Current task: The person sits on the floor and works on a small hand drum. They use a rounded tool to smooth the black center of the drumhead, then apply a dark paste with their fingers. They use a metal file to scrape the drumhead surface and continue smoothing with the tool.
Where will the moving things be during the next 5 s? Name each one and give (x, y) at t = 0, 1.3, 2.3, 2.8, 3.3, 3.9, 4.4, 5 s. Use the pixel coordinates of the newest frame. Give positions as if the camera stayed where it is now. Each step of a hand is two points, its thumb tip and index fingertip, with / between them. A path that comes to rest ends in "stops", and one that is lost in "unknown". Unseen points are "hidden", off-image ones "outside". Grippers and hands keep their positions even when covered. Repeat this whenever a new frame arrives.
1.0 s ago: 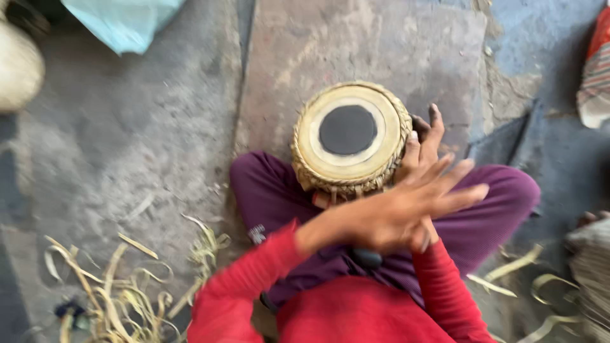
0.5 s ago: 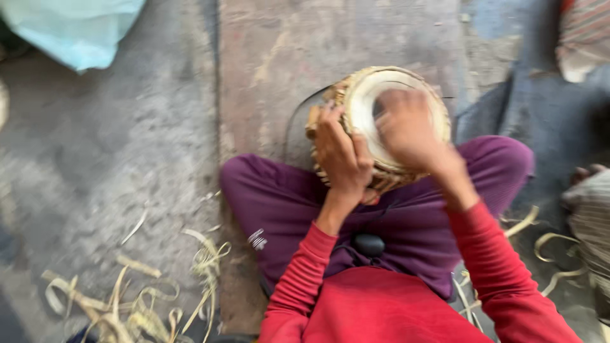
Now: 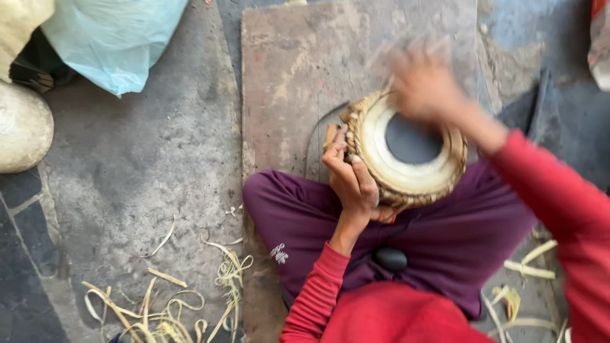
small hand drum with black center: (404, 151) (409, 143) (388, 161) stops
left hand: (356, 156)/(345, 141) (352, 146)/(336, 132) (328, 176)/(317, 163) (331, 178)/(325, 163) (302, 179)/(293, 168) (362, 106)/(350, 81) (408, 150)/(415, 110) (426, 162)/(450, 130)
right hand: (380, 109)/(371, 72) (386, 107)/(381, 85) (406, 187)/(428, 143) (398, 207)/(402, 171) (402, 221)/(450, 172) (426, 215)/(463, 160) (398, 219)/(453, 170) (399, 225)/(441, 187)

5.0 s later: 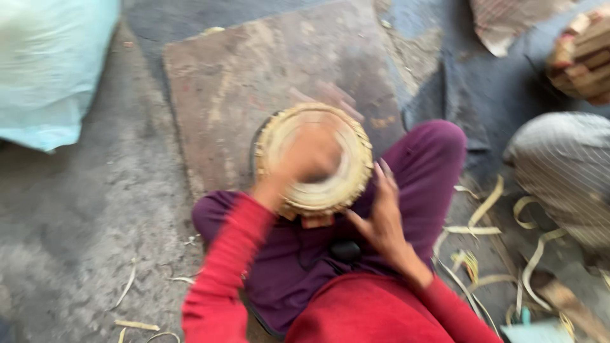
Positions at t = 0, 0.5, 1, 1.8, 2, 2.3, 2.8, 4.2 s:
small hand drum with black center: (314, 160) (314, 160) (314, 160) (314, 160) (315, 158) (327, 154) stops
rounded black polishing stone: (345, 252) (343, 254) (369, 229) (352, 158) (326, 165) (344, 109) (330, 184) (328, 77)
left hand: (348, 153)/(358, 120) (339, 149)/(318, 113) (330, 231)/(322, 209) (317, 191)/(320, 169) (291, 112)/(281, 101) (308, 98)/(304, 108) (311, 97)/(305, 108) (307, 96)/(298, 106)
right hand: (348, 217)/(374, 173) (350, 262)/(341, 239) (362, 241)/(368, 213) (374, 120)/(358, 105) (339, 137)/(330, 121) (332, 114)/(335, 95) (346, 98)/(341, 98) (337, 90)/(335, 73)

